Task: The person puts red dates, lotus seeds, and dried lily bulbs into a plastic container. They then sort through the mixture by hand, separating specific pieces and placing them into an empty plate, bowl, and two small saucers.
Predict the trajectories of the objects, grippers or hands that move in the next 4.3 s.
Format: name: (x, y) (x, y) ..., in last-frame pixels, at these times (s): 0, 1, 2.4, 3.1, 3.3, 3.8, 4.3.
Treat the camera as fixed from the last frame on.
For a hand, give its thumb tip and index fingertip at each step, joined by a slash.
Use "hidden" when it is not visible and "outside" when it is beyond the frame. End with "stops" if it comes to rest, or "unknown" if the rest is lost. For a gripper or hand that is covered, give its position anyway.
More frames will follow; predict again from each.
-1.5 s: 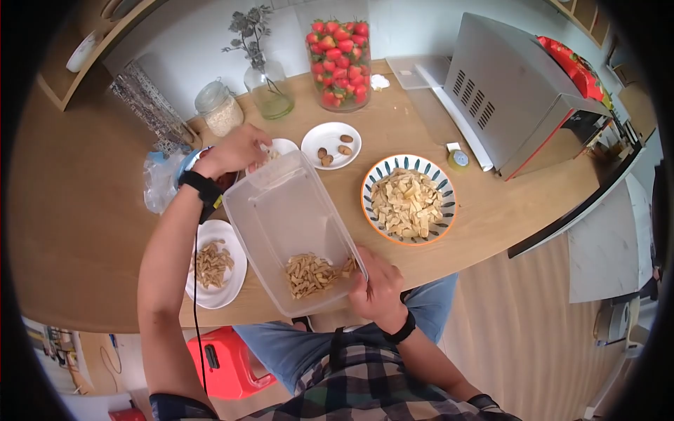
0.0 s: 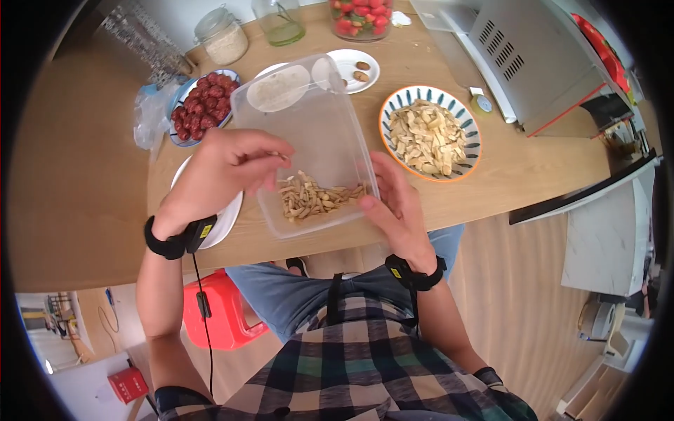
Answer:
clear plastic container: (305, 147) (295, 147) (302, 149) (301, 151) (302, 150) (303, 148) (321, 161)
pinch of dried herb pieces: hidden (320, 190) (201, 182) (191, 201) (192, 198) (185, 192) hidden
left hand: (270, 163)/(281, 159) (300, 218)/(321, 200) (201, 183)/(205, 173) (191, 204)/(191, 196) (192, 201)/(192, 197) (181, 179)/(186, 183) (390, 111)/(383, 100)

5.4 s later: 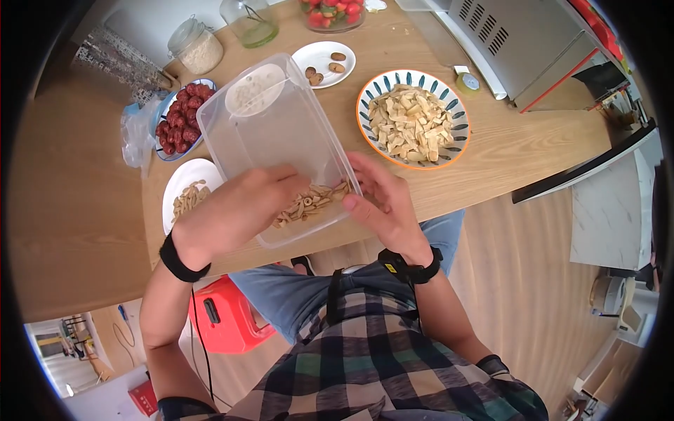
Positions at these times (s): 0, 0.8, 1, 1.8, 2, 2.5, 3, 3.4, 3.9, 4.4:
pinch of dried herb pieces: hidden (293, 170) (293, 172) (178, 131) (194, 116) (184, 155) (177, 192) (171, 211) (172, 210) hidden
left hand: (286, 207)/(305, 190) (293, 168)/(311, 155) (294, 169)/(310, 152) (174, 130)/(186, 114) (192, 113)/(203, 103) (244, 90)/(252, 90) (175, 181)/(184, 176) (163, 203)/(173, 201) (159, 202)/(172, 196) (256, 205)/(282, 182)
right hand: (343, 201)/(345, 156) (341, 199)/(346, 155) (341, 200)/(347, 156) (352, 192)/(358, 144) (360, 186)/(363, 144) (360, 188)/(358, 149) (360, 182)/(357, 153) (365, 179)/(358, 150) (364, 179)/(356, 150) (356, 184)/(352, 154)

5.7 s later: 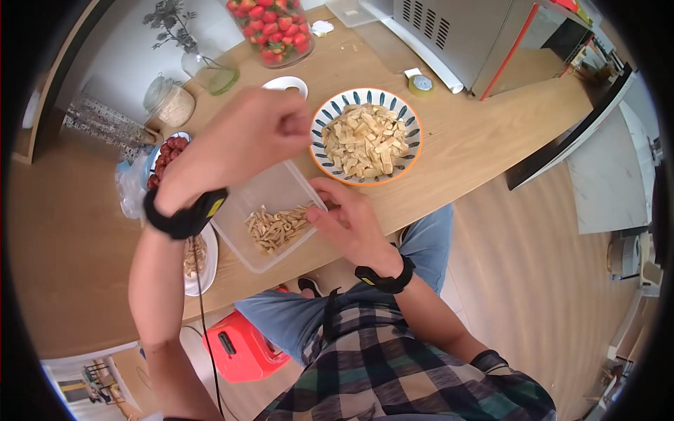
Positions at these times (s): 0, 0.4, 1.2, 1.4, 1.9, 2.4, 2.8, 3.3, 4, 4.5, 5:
clear plastic container: (269, 198) (259, 192) (247, 187) (246, 185) (245, 185) (246, 183) (247, 187) (251, 187) (251, 186) (253, 185) (248, 182)
small handful of dried herb pieces: hidden hidden (247, 208) (247, 203) (239, 209) (237, 206) (188, 232) (172, 257) (165, 254) (156, 219) hidden
left hand: (298, 138)/(288, 135) (253, 182)/(258, 165) (253, 218)/(263, 210) (244, 200)/(257, 195) (212, 180)/(248, 190) (227, 206)/(243, 190) (180, 234)/(192, 217) (166, 257)/(170, 249) (156, 252)/(164, 244) (150, 221)/(158, 210) (201, 140)/(208, 137)

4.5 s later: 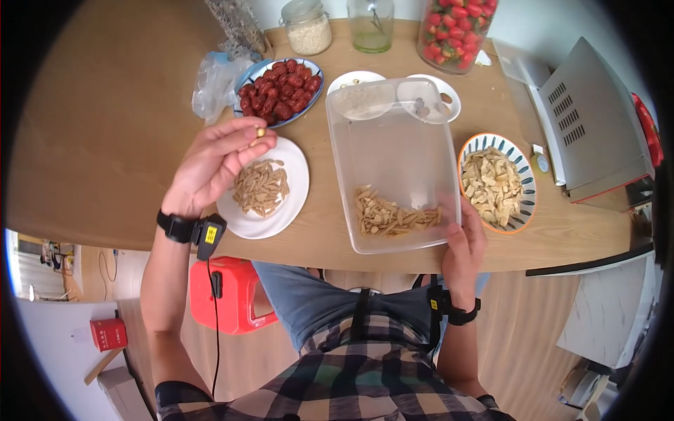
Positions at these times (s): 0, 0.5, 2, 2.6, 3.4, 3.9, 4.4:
small handful of dried herb pieces: hidden hidden (382, 181) (252, 192) (239, 181) stops
left hand: (251, 132)/(266, 125) (345, 84)/(351, 86) (364, 159)/(402, 161) (242, 203)/(265, 172) (232, 184)/(245, 162) (233, 180)/(246, 165) (230, 174)/(242, 161)

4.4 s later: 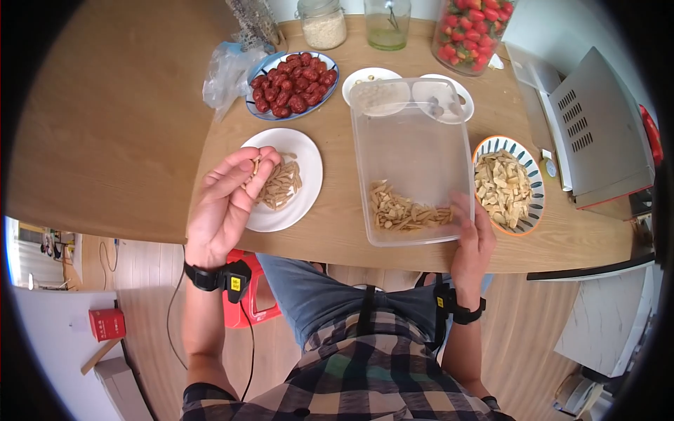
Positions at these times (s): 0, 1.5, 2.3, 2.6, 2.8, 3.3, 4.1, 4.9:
clear plastic container: (412, 162) (454, 174) (409, 162) stops
small handful of dried herb pieces: (254, 168) hidden (266, 170) (251, 171) (250, 169) (240, 182) hidden hidden
left hand: (244, 164)/(258, 151) (536, 164)/(539, 168) (254, 162)/(276, 150) (241, 167)/(258, 152) (244, 170)/(259, 152) (240, 176)/(252, 155) (238, 155)/(247, 146) (372, 92)/(373, 94)
right hand: (464, 217)/(461, 195) (463, 228)/(472, 206) (457, 222)/(457, 198) (466, 217)/(458, 197) (466, 218)/(459, 198) (465, 218)/(460, 195) (464, 221)/(460, 196) (460, 225)/(465, 199)

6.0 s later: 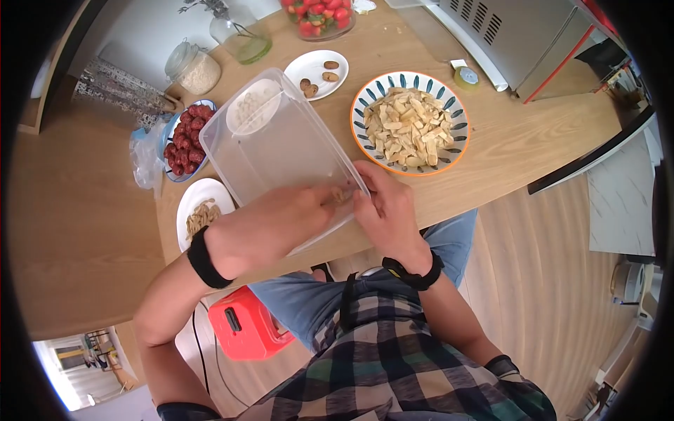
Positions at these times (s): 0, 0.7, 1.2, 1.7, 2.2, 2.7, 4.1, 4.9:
clear plastic container: (282, 158) (283, 159) (284, 160) (289, 161) (287, 162) (287, 162) (283, 154) (295, 178)
pinch of dried herb pieces: hidden (278, 185) (187, 217) (186, 227) (186, 229) (181, 224) hidden hidden
pale dried root slice: hidden (340, 200) (340, 200) (340, 200) (340, 200) (340, 200) hidden (344, 142)
left hand: (310, 229)/(328, 209) (279, 191)/(292, 183) (187, 218)/(193, 211) (188, 226)/(193, 228) (181, 220)/(191, 230) (174, 220)/(185, 227) (328, 211)/(346, 198) (338, 133)/(324, 135)

